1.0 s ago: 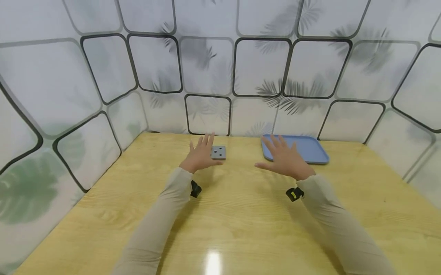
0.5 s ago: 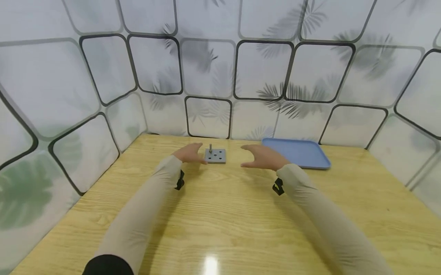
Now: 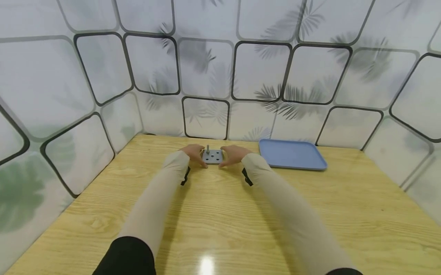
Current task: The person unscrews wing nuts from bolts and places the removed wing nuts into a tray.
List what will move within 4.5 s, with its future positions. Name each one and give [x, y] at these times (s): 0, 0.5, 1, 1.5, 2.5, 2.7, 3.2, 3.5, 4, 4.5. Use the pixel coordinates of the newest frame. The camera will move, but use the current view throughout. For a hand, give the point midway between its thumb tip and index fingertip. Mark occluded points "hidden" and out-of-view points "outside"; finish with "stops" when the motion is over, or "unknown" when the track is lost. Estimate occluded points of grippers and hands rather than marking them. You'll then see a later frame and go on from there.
gray perforated plate with bolt: [212, 157] [212, 157] [218, 167] [227, 180] [227, 180] [227, 169] [236, 140] [239, 135] [238, 142] [240, 146]
brass wing nut: [208, 153] [208, 153] [213, 162] [220, 173] [222, 173] [223, 163] [237, 131] [242, 124] [242, 128] [245, 131]
left hand: [206, 156] [207, 157] [211, 170] [217, 184] [217, 183] [220, 171] [237, 133] [238, 127] [242, 130] [244, 135]
right hand: [220, 157] [217, 159] [222, 168] [231, 181] [228, 179] [229, 168] [240, 145] [242, 139] [240, 141] [246, 133]

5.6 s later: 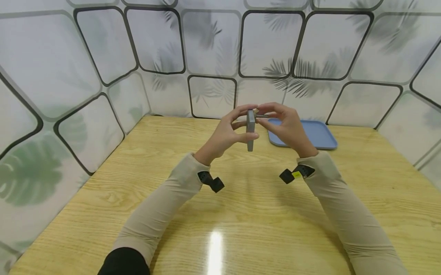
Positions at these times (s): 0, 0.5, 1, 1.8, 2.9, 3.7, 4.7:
right hand: [257, 115] [257, 118] [256, 113] [258, 120] [256, 119] [258, 128] [258, 120]

